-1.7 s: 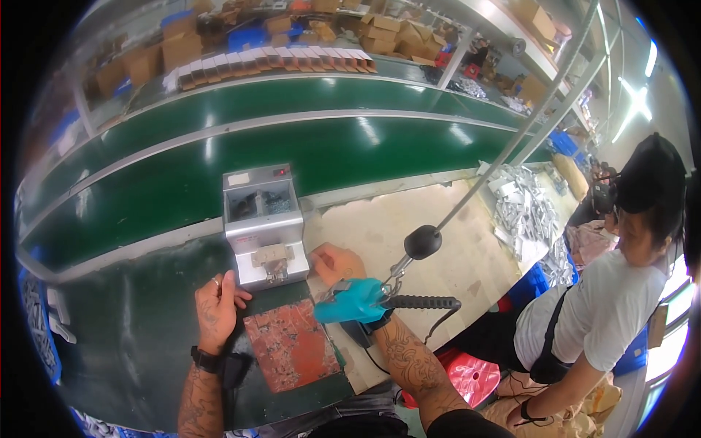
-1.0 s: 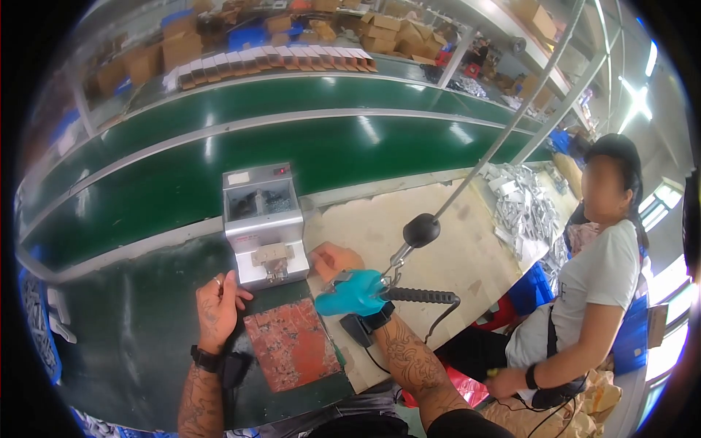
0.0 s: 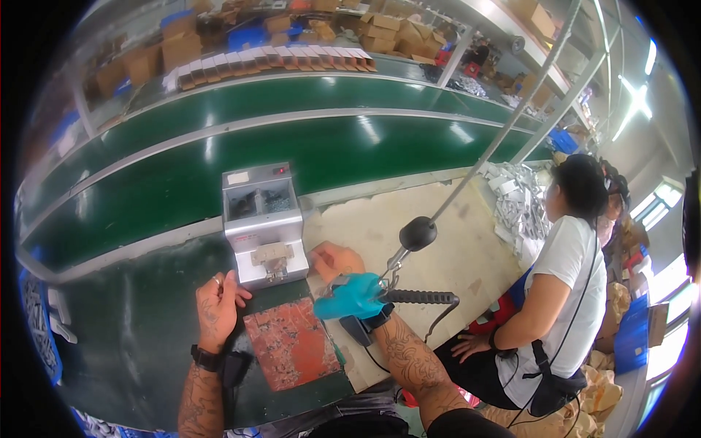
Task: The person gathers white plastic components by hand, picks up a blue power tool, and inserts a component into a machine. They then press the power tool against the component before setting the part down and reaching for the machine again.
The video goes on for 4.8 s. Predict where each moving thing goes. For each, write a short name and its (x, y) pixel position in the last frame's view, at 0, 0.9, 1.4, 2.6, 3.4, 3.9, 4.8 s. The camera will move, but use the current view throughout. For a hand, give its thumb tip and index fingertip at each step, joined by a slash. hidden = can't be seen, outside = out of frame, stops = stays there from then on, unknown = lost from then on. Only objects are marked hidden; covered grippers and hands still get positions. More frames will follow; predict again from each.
right hand: (314, 258)/(317, 255) (313, 263)/(316, 258) (315, 257)/(315, 255) (314, 258)/(315, 257) (312, 260)/(317, 255) (310, 272)/(312, 260) (309, 256)/(318, 257)

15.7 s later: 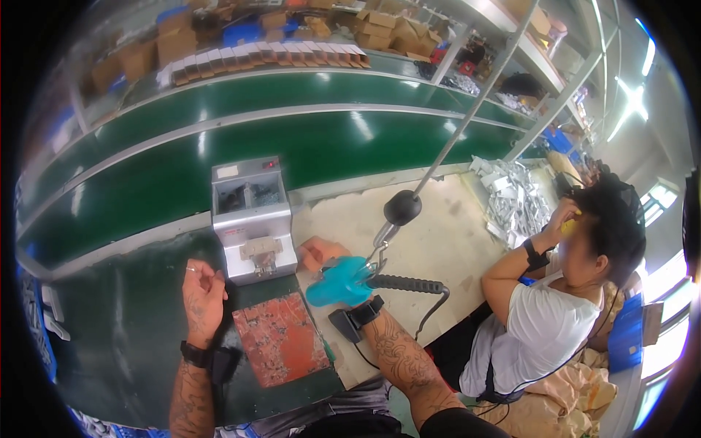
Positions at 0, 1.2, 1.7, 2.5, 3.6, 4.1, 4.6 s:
left hand: (219, 271)/(210, 275) (228, 271)/(224, 278) (230, 273)/(223, 261) (232, 277)/(214, 248) (230, 274)/(213, 248) (228, 275)/(216, 251) (244, 275)/(224, 251)
right hand: (301, 255)/(302, 258) (304, 252)/(305, 249) (302, 257)/(304, 257) (303, 251)/(305, 250) (303, 256)/(303, 252) (304, 252)/(304, 248) (315, 248)/(316, 250)

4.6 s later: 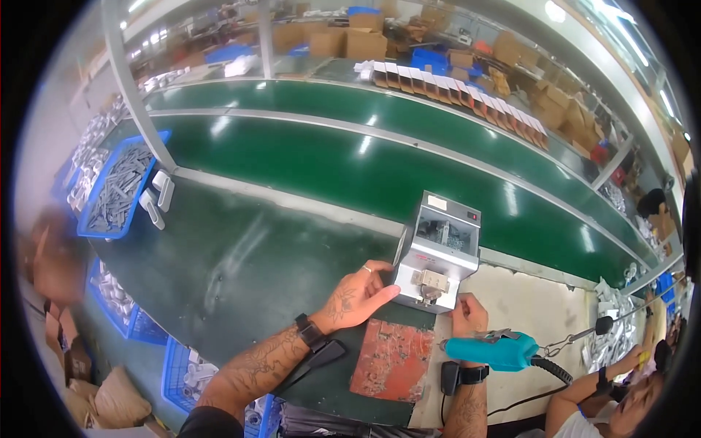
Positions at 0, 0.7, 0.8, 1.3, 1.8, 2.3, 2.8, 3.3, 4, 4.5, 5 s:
left hand: (393, 292)/(385, 261) (395, 289)/(379, 255) (395, 288)/(378, 254) (397, 291)/(381, 255) (399, 291)/(386, 257) (398, 294)/(389, 263) (395, 292)/(388, 257) (396, 289)/(381, 250) (389, 282)/(384, 274) outside unknown

